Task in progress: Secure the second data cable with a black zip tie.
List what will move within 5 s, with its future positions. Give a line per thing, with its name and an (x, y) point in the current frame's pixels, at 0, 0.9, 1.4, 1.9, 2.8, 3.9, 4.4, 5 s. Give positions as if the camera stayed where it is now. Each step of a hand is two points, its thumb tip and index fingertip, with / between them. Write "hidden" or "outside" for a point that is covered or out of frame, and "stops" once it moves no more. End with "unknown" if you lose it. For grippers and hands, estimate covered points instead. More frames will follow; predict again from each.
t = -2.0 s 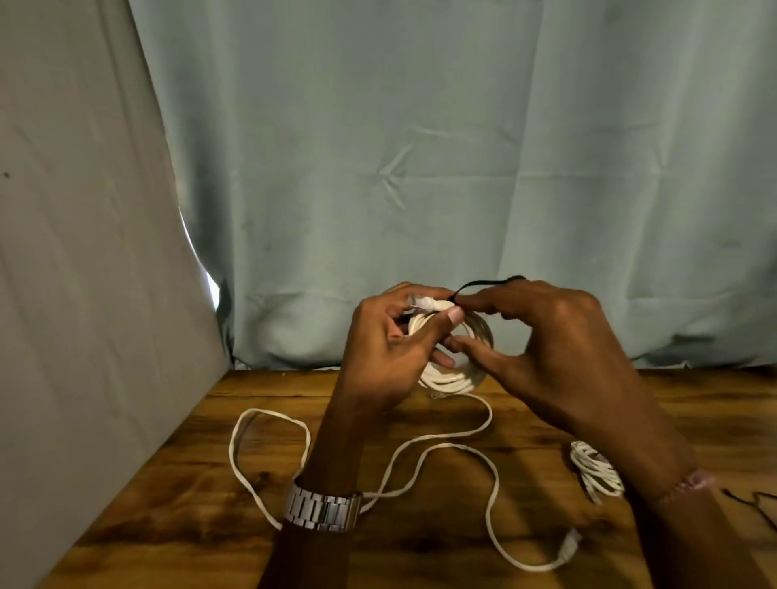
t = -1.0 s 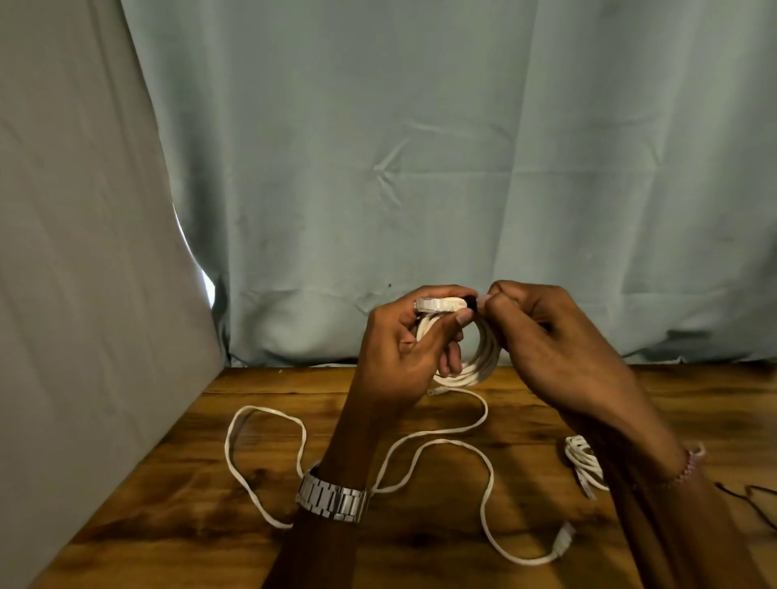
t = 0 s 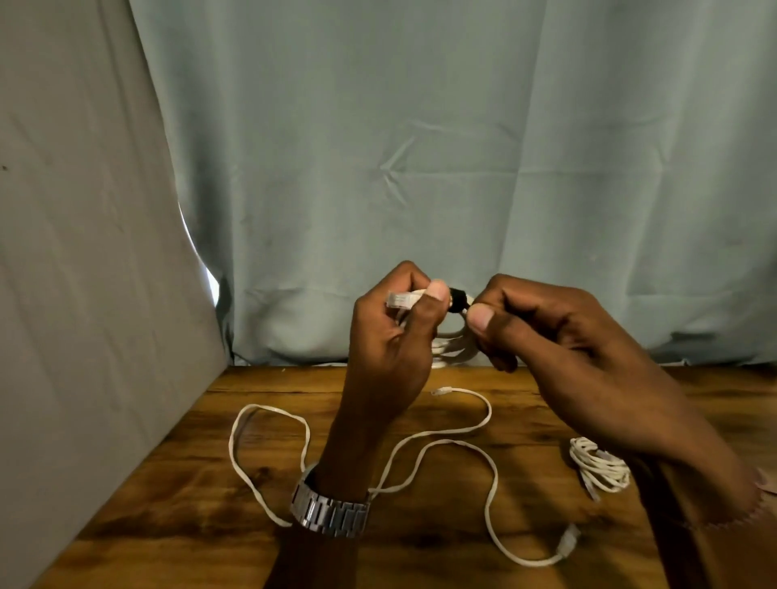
coiled white data cable: (439, 330) (454, 327) (460, 332) (462, 334) (459, 352) (442, 348) (456, 349) (466, 362)
black zip tie: (458, 300) (468, 290) (470, 287) (469, 288) (449, 301) (448, 308) (465, 310) (486, 330)
left hand: (438, 278)/(440, 308) (465, 289)/(454, 304) (470, 292)/(461, 303) (465, 288)/(463, 301) (450, 298)/(455, 317) (439, 306)/(435, 315) (453, 311)/(445, 321) (481, 335)/(475, 332)
right hand: (469, 302)/(485, 355) (467, 314)/(465, 342) (465, 295)/(513, 311) (466, 312)/(479, 268) (483, 285)/(470, 265) (483, 322)/(463, 305) (499, 313)/(480, 311) (500, 338)/(501, 339)

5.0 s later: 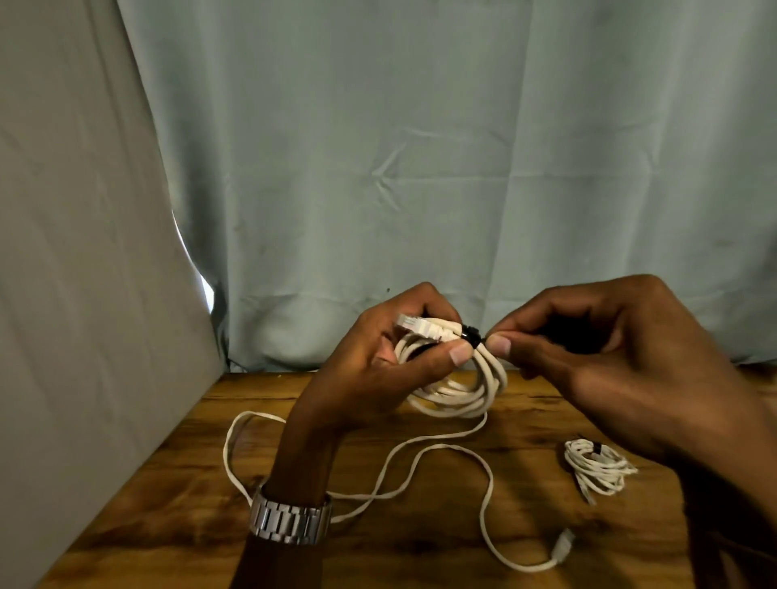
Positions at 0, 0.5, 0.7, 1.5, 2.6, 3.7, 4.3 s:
coiled white data cable: (452, 368) (454, 367) (453, 368) (443, 352) (444, 346) (468, 356) (457, 329)
black zip tie: (471, 335) (472, 339) (477, 349) (477, 354) (461, 342) (469, 321) (452, 315)
left hand: (466, 340)/(460, 337) (471, 345)/(460, 340) (477, 358)/(466, 341) (477, 361)/(465, 340) (445, 312)/(445, 324) (447, 292)/(421, 273) (433, 262)/(442, 348)
right hand: (484, 343)/(485, 344) (491, 343)/(484, 343) (497, 365)/(489, 360) (481, 357)/(487, 360) (477, 349)/(476, 351) (481, 324)/(482, 326) (472, 318)/(463, 315)

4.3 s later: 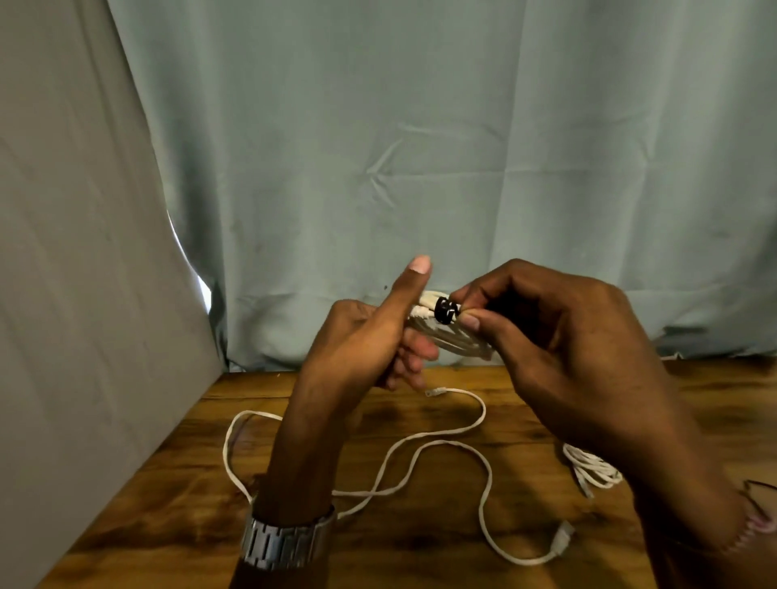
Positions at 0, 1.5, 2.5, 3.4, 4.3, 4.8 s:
coiled white data cable: (452, 325) (455, 284) (457, 267) (437, 273) (442, 292) (446, 283)
black zip tie: (446, 311) (463, 313) (464, 305) (449, 306) (442, 319) (447, 316)
left hand: (426, 259)/(437, 345) (450, 276)/(460, 287) (455, 277)/(465, 279) (436, 275)/(453, 285) (429, 280)/(448, 301) (442, 271)/(456, 294)
right hand: (466, 314)/(457, 311) (473, 324)/(481, 319) (474, 319)/(477, 315) (463, 315)/(463, 306) (466, 327)/(462, 317) (464, 319)/(466, 321)

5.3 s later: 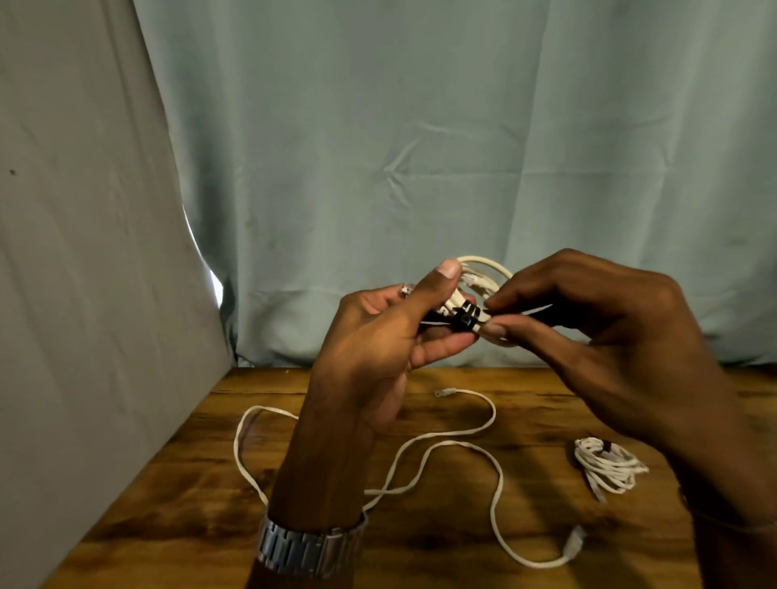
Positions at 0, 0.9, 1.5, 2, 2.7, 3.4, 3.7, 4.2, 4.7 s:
coiled white data cable: (472, 291) (461, 331) (472, 334) (521, 384) (473, 342) (474, 348) (456, 339) (454, 322) (455, 322)
black zip tie: (469, 316) (478, 314) (483, 312) (531, 345) (481, 303) (491, 302) (475, 293) (468, 278) (466, 280)
left hand: (455, 269)/(469, 293) (472, 297)/(470, 332) (499, 360)/(492, 328) (510, 366)/(513, 375) (465, 312)/(486, 316) (482, 322)/(497, 319) (456, 300)/(460, 311) (440, 263)/(455, 277) (412, 243)/(431, 275)
right hand: (495, 322)/(487, 304) (462, 332)/(457, 333) (489, 287)/(484, 301) (641, 204)/(625, 217) (501, 294)/(496, 285) (519, 276)/(518, 274) (498, 276)/(494, 270) (481, 302)/(468, 285) (469, 307)/(470, 274)

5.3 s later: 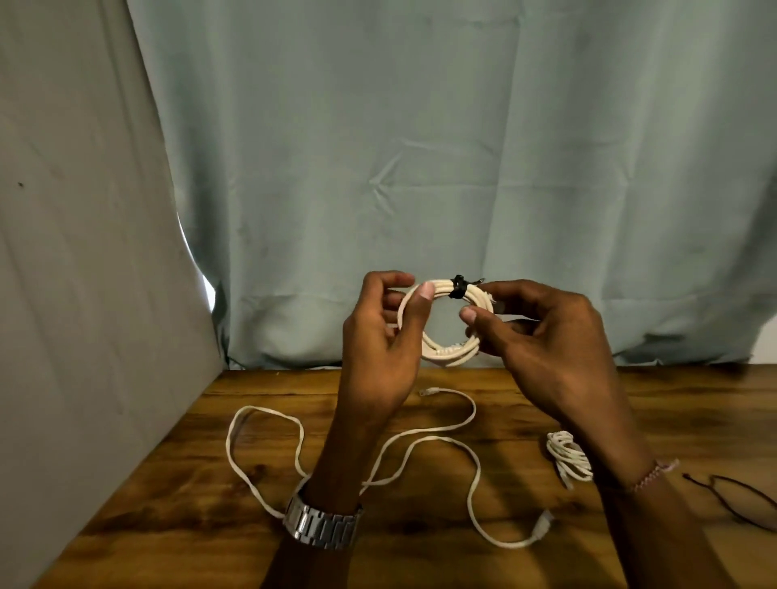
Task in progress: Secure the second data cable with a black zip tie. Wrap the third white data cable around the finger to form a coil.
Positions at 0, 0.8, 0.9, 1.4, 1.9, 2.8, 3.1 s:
coiled white data cable: (444, 322) (500, 342) (504, 344) (539, 358) (623, 411) (635, 511) (647, 516)
black zip tie: (459, 287) (516, 303) (524, 306) (559, 321) (641, 382) (641, 494) (652, 501)
left hand: (426, 286)/(420, 280) (467, 308)/(472, 290) (465, 309)/(482, 296) (497, 323)/(523, 315) (570, 388)/(568, 379) (536, 457)/(542, 451) (510, 458)/(523, 460)
right hand: (467, 308)/(475, 283) (515, 352)/(531, 300) (520, 355)/(534, 305) (566, 365)/(572, 324) (657, 408)/(655, 400) (648, 483)/(661, 491) (530, 568)/(516, 532)

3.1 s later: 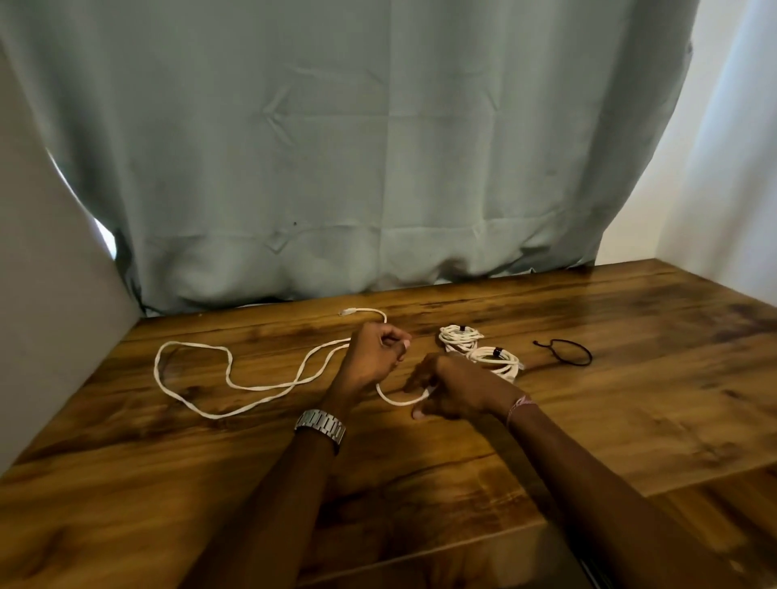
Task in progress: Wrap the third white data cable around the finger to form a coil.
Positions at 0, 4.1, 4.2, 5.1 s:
long white data cable: (297, 376) (296, 270) (287, 265) (276, 277)
left hand: (404, 343)/(412, 341) (263, 211)/(324, 228) (250, 213)/(307, 220) (262, 223)/(278, 195)

